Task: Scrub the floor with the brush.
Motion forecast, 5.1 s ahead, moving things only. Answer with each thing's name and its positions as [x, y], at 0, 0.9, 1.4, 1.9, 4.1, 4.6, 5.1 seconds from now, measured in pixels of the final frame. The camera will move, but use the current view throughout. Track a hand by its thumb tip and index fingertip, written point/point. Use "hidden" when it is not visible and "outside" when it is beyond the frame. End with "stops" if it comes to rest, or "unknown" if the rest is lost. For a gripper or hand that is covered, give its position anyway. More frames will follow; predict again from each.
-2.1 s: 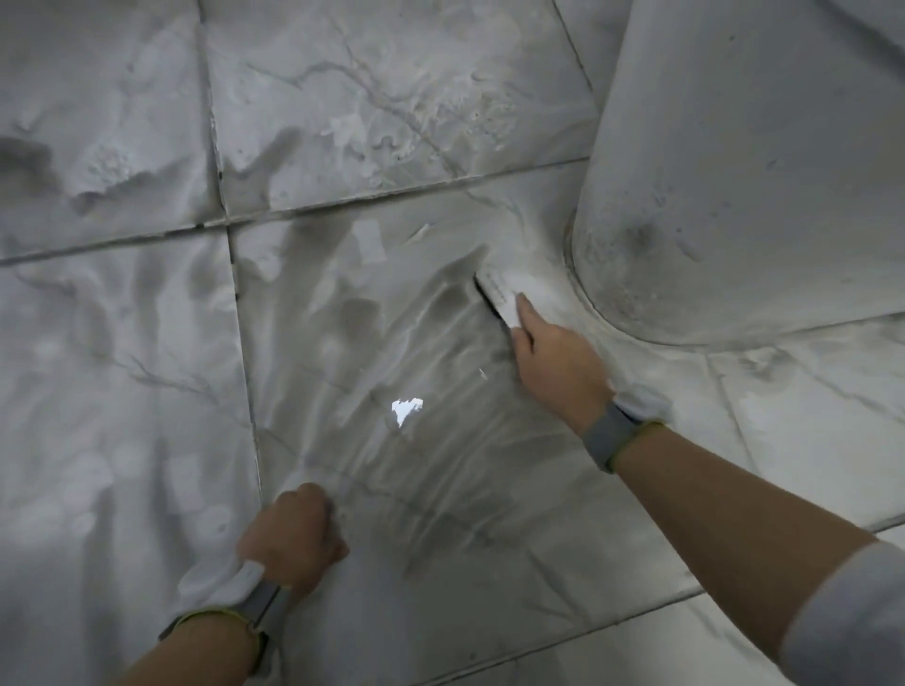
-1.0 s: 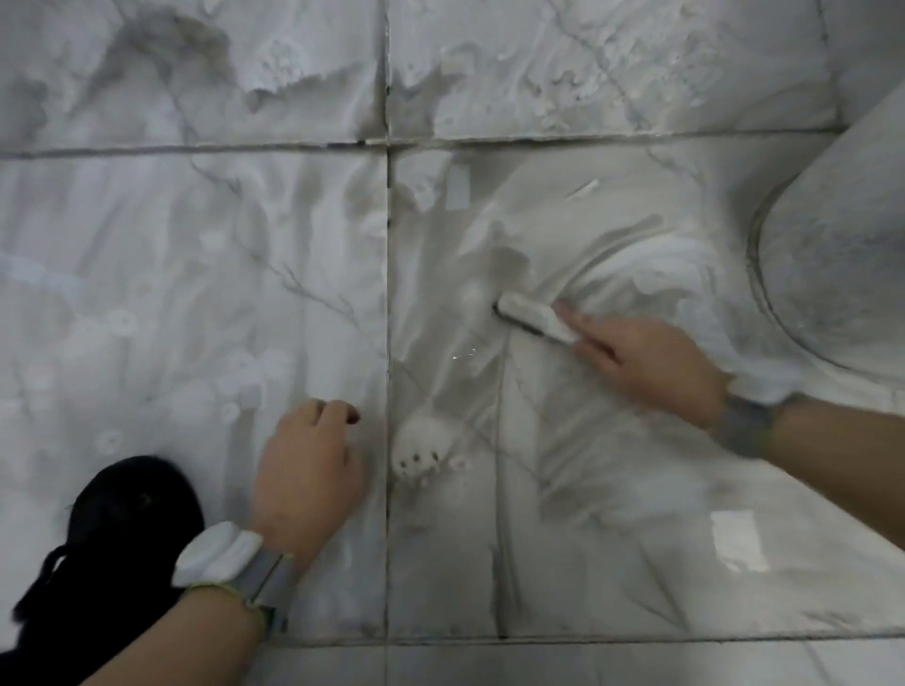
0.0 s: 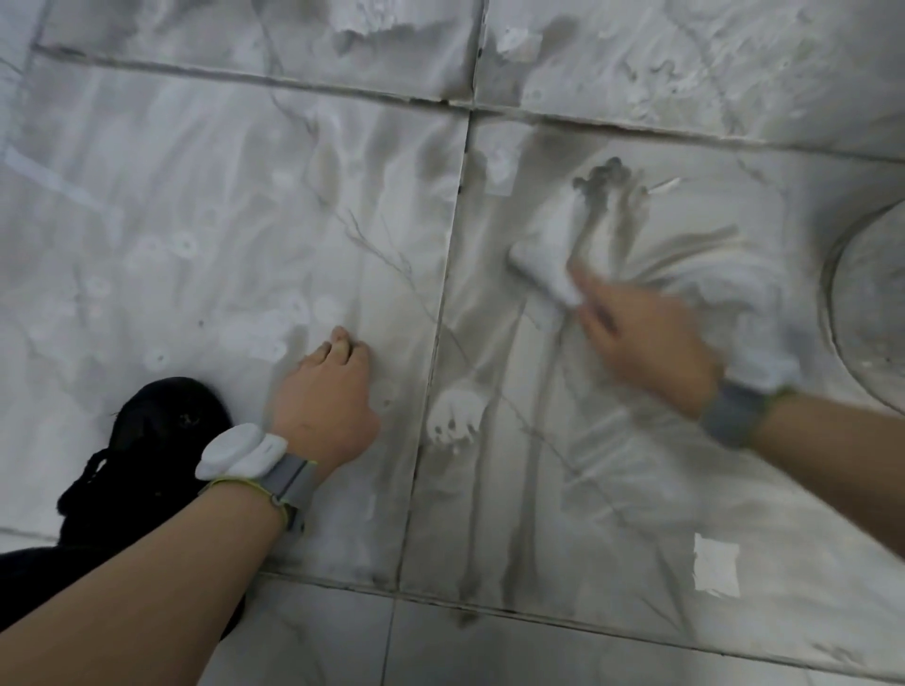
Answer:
white scrub brush with black bristles: [552, 276] [442, 519] [512, 147] [524, 310] [714, 297] [665, 585] [740, 393]
right hand: [587, 299]/[580, 251] [496, 537]/[454, 496] [522, 176]/[531, 139] [565, 323]/[544, 277] [726, 330]/[730, 284] [746, 606]/[698, 548] [766, 437]/[768, 381]

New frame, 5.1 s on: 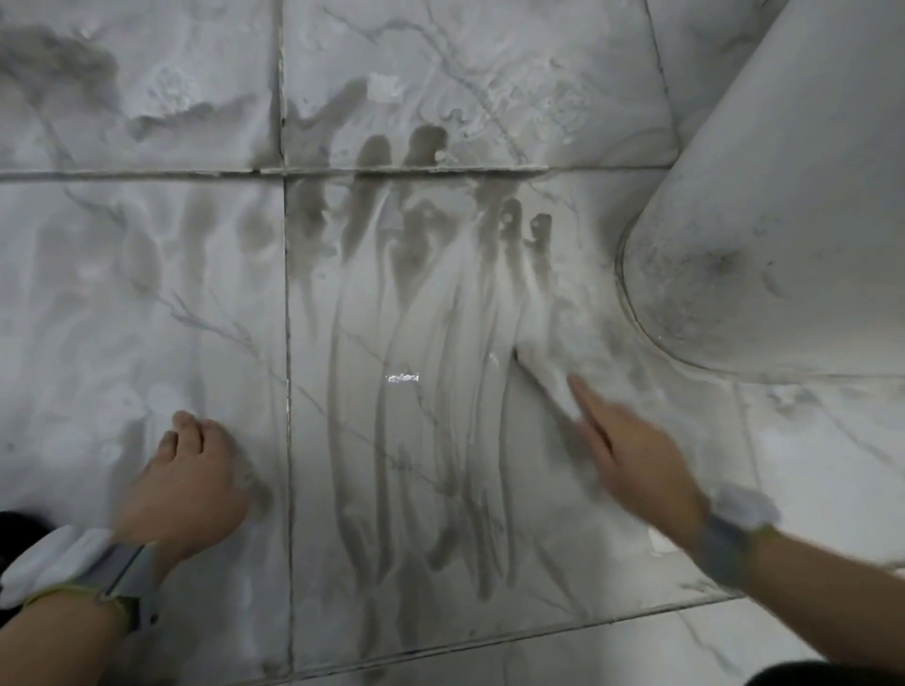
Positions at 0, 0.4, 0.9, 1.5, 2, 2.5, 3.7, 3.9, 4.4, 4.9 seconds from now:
white scrub brush with black bristles: [554, 388] [583, 337] [363, 340] [567, 242] [442, 221] [224, 199] [437, 179] [239, 269] [454, 197] [336, 225]
left hand: [230, 474]/[201, 421] [229, 495]/[205, 434] [88, 439]/[167, 397] [126, 284]/[127, 261] [157, 245]/[170, 219] [148, 238]/[170, 211] [142, 250]/[168, 208] [134, 261]/[174, 223] [137, 257]/[164, 206] outside
right hand: [579, 421]/[574, 372] [605, 378]/[602, 332] [400, 360]/[387, 312] [560, 267]/[586, 253] [444, 256]/[461, 228] [225, 227]/[248, 201] [443, 211]/[460, 187] [273, 293]/[271, 251] [463, 221]/[484, 202] [328, 269]/[348, 231]

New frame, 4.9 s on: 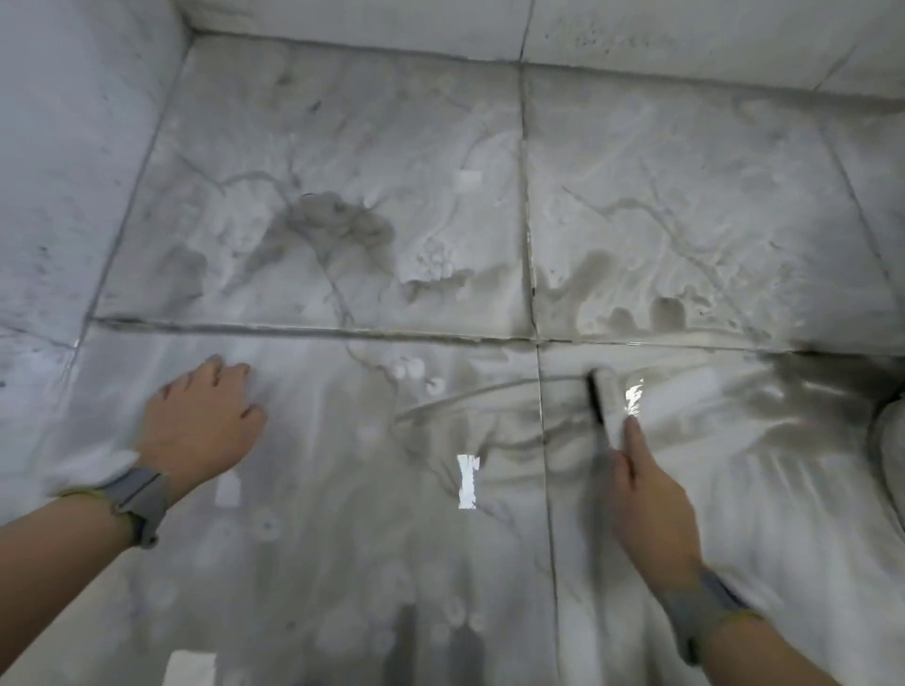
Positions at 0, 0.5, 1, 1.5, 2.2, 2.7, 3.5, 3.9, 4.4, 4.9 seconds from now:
white scrub brush with black bristles: [611, 410] [343, 394] [413, 359] [585, 358] [636, 356] [532, 363] [567, 357] [385, 323] [371, 319] [379, 327]
left hand: [257, 402]/[244, 381] [260, 396]/[197, 363] [273, 415]/[194, 362] [292, 401]/[191, 360] [296, 398]/[191, 366] [294, 400]/[190, 367] [233, 393]/[179, 382] [227, 409]/[169, 386] [225, 404]/[170, 379] [184, 435]/[152, 404]
right hand: [606, 458]/[619, 416] [353, 436]/[366, 385] [422, 398]/[446, 355] [567, 390]/[597, 368] [638, 391]/[646, 383] [538, 375]/[538, 420] [580, 364]/[605, 408] [394, 321]/[439, 343] [376, 315]/[423, 334] [377, 322]/[431, 345]

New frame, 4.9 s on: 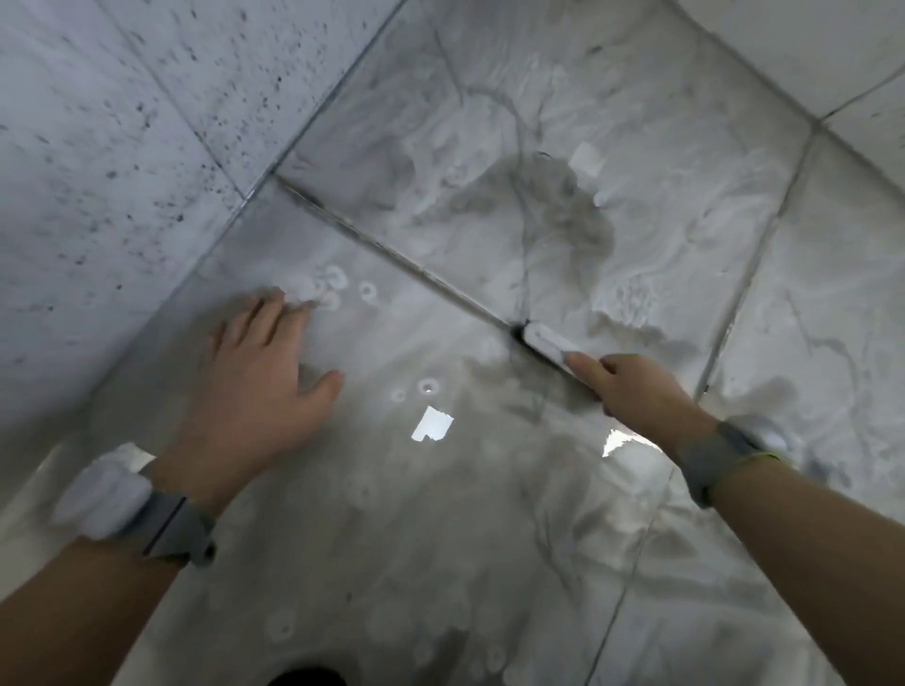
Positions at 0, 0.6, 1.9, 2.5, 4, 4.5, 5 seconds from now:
white scrub brush with black bristles: [554, 349] [571, 370] [498, 382] [426, 373] [326, 335] [292, 338] [246, 349]
left hand: [337, 373]/[304, 310] [290, 389]/[231, 325] [274, 390]/[236, 324] [262, 386]/[233, 324] [192, 436]/[188, 385] [175, 453]/[176, 393] [181, 494]/[161, 430]
right hand: [562, 348]/[595, 396] [588, 371]/[622, 424] [509, 407]/[537, 422] [452, 384]/[484, 392] [373, 370]/[343, 315] [342, 363]/[312, 316] [305, 369]/[269, 325]

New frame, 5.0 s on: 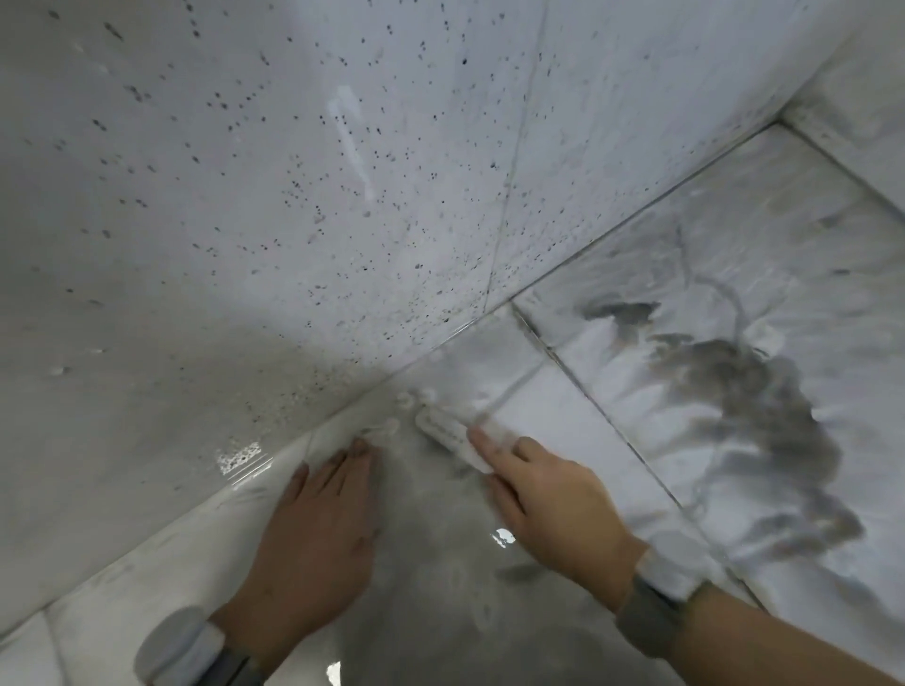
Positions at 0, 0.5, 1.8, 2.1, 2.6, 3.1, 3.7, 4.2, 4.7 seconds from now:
white scrub brush with black bristles: [455, 437] [391, 468] [361, 469] [560, 307] [462, 370] [534, 377] outside [788, 685] outside
left hand: [357, 535]/[355, 469] [313, 574]/[314, 523] [303, 554]/[319, 511] [323, 542]/[316, 479] [308, 559]/[307, 506] [464, 539]/[465, 485] [653, 542]/[612, 443] [701, 575]/[613, 447] [725, 569]/[627, 455]
right hand: [496, 476]/[478, 424] [425, 507]/[406, 452] [406, 488]/[379, 444] [581, 340]/[570, 300] [494, 399]/[467, 360] [572, 401]/[553, 360] outside outside outside

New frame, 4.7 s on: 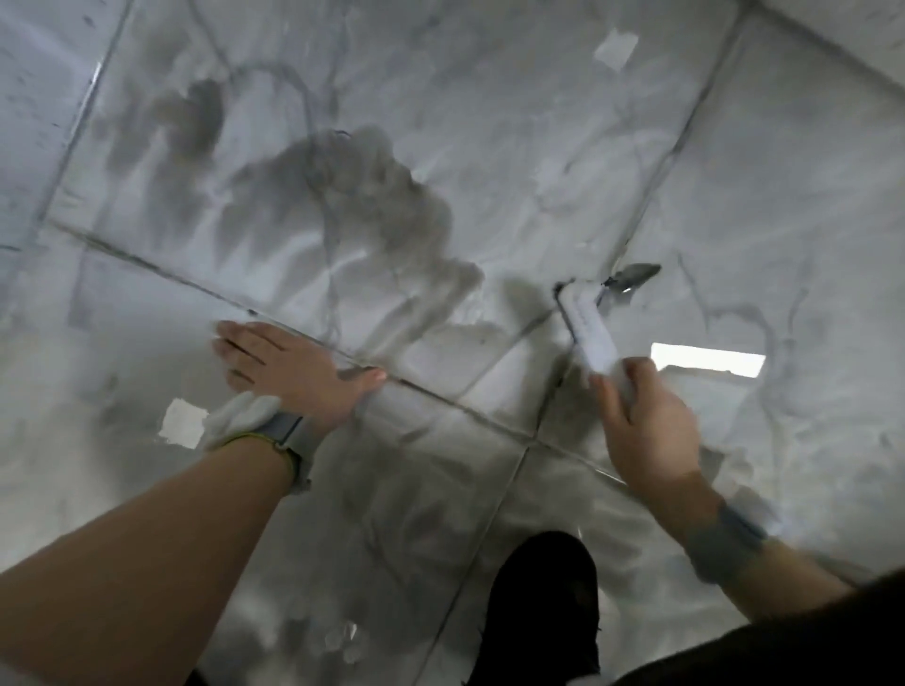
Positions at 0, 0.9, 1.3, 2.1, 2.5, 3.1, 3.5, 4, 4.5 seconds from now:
white scrub brush with black bristles: [593, 337] [617, 354] [636, 308] [607, 306] [518, 415] [484, 409] [569, 296] [567, 258] [583, 246]
left hand: [386, 370]/[245, 324] [395, 372]/[245, 324] [389, 374]/[245, 321] [389, 369]/[246, 322] [383, 370]/[250, 326] [382, 358]/[237, 325] [343, 355]/[241, 326] [320, 391]/[211, 322] [333, 397]/[203, 329]
right hand: [595, 377]/[618, 375] [625, 386]/[645, 372] [640, 341]/[663, 332] [643, 318]/[665, 306] [542, 438]/[568, 430] [506, 434]/[523, 464] [580, 319]/[588, 369] [573, 285]/[574, 338] [585, 279]/[577, 319]

